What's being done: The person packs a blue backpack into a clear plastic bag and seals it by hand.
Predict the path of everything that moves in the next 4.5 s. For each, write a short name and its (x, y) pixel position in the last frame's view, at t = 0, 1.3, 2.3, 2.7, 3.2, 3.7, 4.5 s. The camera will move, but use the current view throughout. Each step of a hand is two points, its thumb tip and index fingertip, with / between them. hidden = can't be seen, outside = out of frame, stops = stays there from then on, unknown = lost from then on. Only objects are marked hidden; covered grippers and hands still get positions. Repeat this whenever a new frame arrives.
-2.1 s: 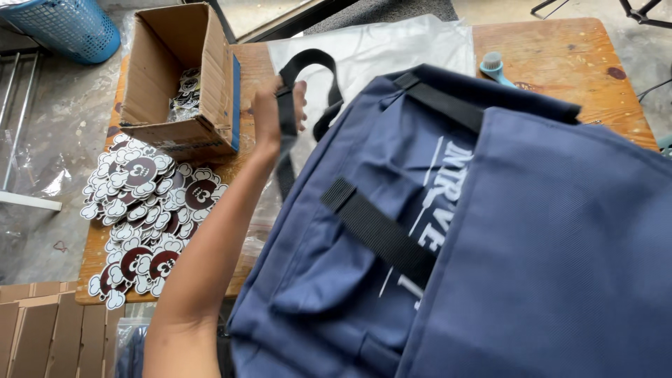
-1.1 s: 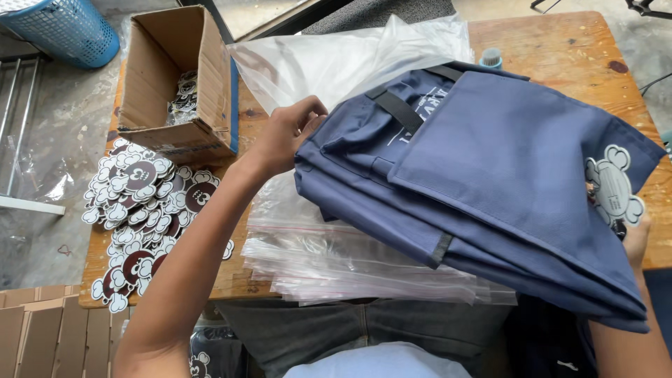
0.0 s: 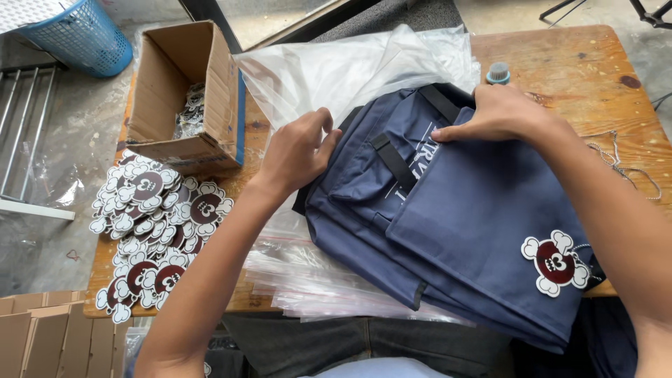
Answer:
navy blue backpack: (446, 210) (445, 200) (435, 204) (436, 212) (436, 203) (442, 199) (434, 180)
clear plastic zip bag: (341, 73) (311, 82) (315, 80) (323, 74) (346, 80) stops
left hand: (338, 132)/(329, 129) (321, 119)/(304, 112) (332, 123)/(298, 105) (310, 76)/(306, 109) (313, 144)/(310, 126) (312, 151)/(295, 147) (298, 136)/(291, 141)
right hand: (432, 142)/(471, 131) (465, 122)/(450, 108) (430, 119)/(420, 91) (413, 123)/(401, 94) (435, 95)/(439, 89) (417, 105)/(419, 104) (320, 196)/(303, 177)

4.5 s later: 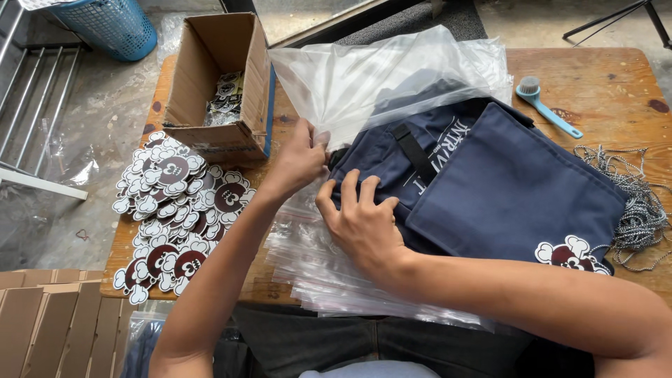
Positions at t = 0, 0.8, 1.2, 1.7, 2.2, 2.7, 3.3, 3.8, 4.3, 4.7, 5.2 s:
navy blue backpack: (467, 184) (486, 179) (482, 178) (482, 180) (483, 182) (480, 180) (477, 176) (478, 177) (470, 171) (486, 154) (505, 137)
clear plastic zip bag: (378, 79) (372, 71) (374, 70) (375, 76) (373, 79) (358, 77) (354, 78) (362, 86) (360, 87) (362, 69) hidden
left hand: (327, 132)/(320, 137) (339, 142)/(329, 141) (346, 135)/(331, 141) (338, 133)/(329, 147) (353, 150)/(346, 162) (352, 145)/(344, 161) (367, 152)/(351, 168) (382, 171)/(371, 180) (379, 161)/(361, 169) (427, 116)/(419, 112) (422, 36)/(410, 29)
right hand: (351, 192)/(336, 171) (378, 166)/(349, 136) (373, 148)/(352, 132) (368, 158)/(359, 146) (390, 176)/(376, 136) (368, 170)/(379, 135) (369, 172)/(373, 131) (383, 165)/(394, 155) (411, 222)/(442, 146) (441, 161)/(461, 103) unknown

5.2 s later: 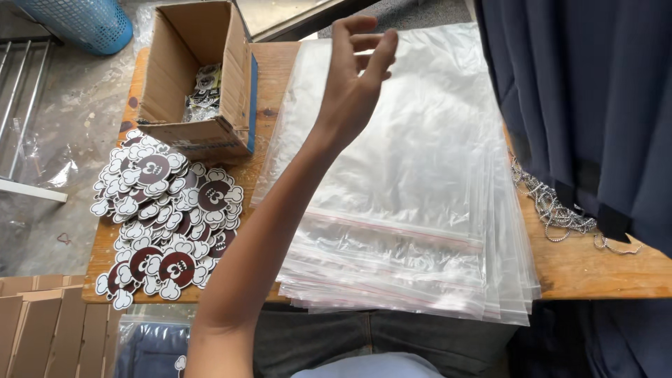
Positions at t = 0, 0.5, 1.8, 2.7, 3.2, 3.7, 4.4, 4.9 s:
navy blue backpack: (486, 124) (503, 108) (388, 143) (426, 137) (471, 117) (390, 163) (409, 139) (403, 139)
clear plastic zip bag: hidden hidden (359, 51) (414, 17) (352, 8) (338, 45) (354, 51) (348, 57)
left hand: (399, 21)/(388, 14) outside (318, 101)/(317, 104) (289, 30)/(331, 33) (268, 16)/(326, 13) (285, 74)/(297, 93) (346, 106)/(348, 117) (345, 115)/(310, 109)

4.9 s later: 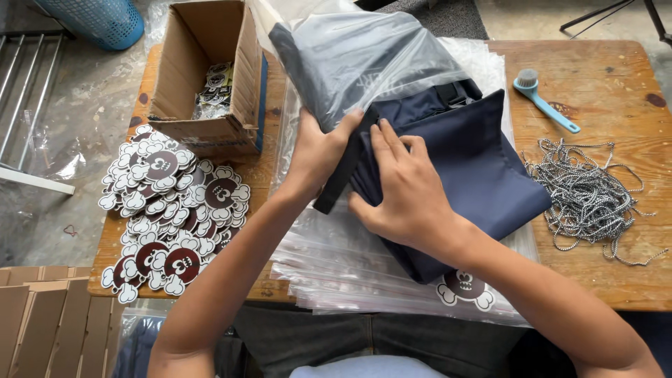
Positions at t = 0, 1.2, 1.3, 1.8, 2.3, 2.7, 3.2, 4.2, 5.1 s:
navy blue backpack: (415, 142) (400, 147) (398, 143) (398, 146) (404, 147) (400, 152) (400, 148) (416, 135) (414, 131)
clear plastic zip bag: (362, 58) (347, 63) (346, 64) (357, 61) (366, 55) (366, 59) (376, 61) (385, 54) (383, 68)
left hand: (357, 117)/(321, 109) (417, 103)/(418, 81) (411, 99)/(419, 81) (437, 93)/(451, 79) (459, 92)/(471, 90) (464, 88)/(466, 74) (455, 119)/(454, 103) (326, 98)/(305, 100) (348, 158)/(281, 127)
right hand: (346, 202)/(370, 128) (445, 120)/(489, 119) (442, 119)/(489, 116) (446, 120)/(508, 103) (458, 115)/(478, 127) (479, 98)/(480, 116) (484, 110)/(482, 131) (491, 152)/(494, 101) (490, 141)/(490, 139)

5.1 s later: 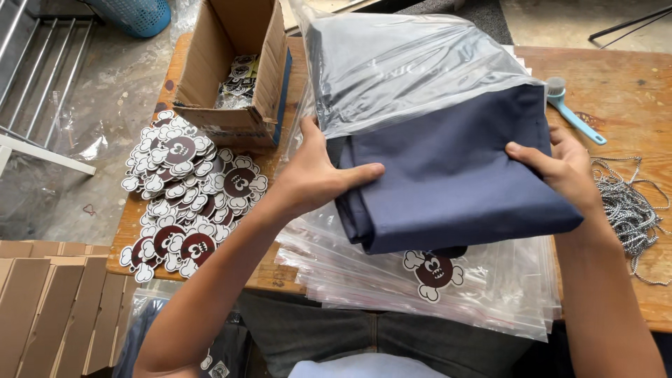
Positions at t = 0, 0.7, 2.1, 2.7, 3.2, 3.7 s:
navy blue backpack: (436, 131) (413, 146) (405, 133) (401, 118) (398, 111) (389, 107)
clear plastic zip bag: (410, 65) (406, 75) (398, 70) (400, 81) (401, 90) (390, 99)
left hand: (369, 154)/(303, 119) (347, 159)/(306, 143) (331, 157)/(301, 134) (325, 172)/(304, 147) (338, 194)/(311, 166) (335, 192)/(304, 195)
right hand: (513, 146)/(513, 144) (500, 124)/(490, 155) (478, 160)/(506, 158) (484, 170)/(499, 148) (476, 180)/(503, 174) (474, 190)/(504, 227)

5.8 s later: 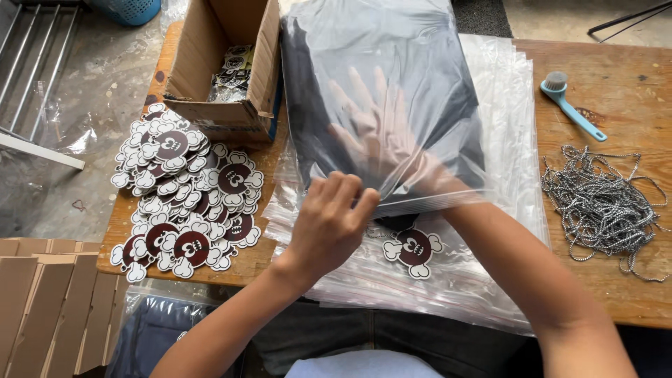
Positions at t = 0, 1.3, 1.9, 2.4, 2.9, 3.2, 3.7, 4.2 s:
navy blue backpack: (383, 105) (409, 113) (419, 137) (436, 166) (425, 153) (415, 135) (425, 159) (430, 159)
clear plastic zip bag: (383, 105) (409, 109) (419, 132) (434, 163) (423, 155) (413, 135) (423, 159) (428, 159)
stack of clear plastic bags: (410, 242) (410, 242) (410, 242) (440, 312) (422, 288) (411, 260) (418, 293) (421, 297)
left hand: (329, 202)/(344, 193) (333, 208)/(315, 164) (358, 256)/(337, 203) (359, 333)/(352, 224) (329, 270)/(347, 200) (320, 259)/(345, 196) (343, 291)/(351, 217) (337, 207)/(322, 173)
right hand: (404, 105)/(355, 93) (471, 223)/(512, 178) (498, 268)/(520, 216) (492, 344)/(532, 239) (488, 282)/(519, 213) (474, 285)/(515, 211) (477, 323)/(519, 242) (531, 220)/(533, 210)

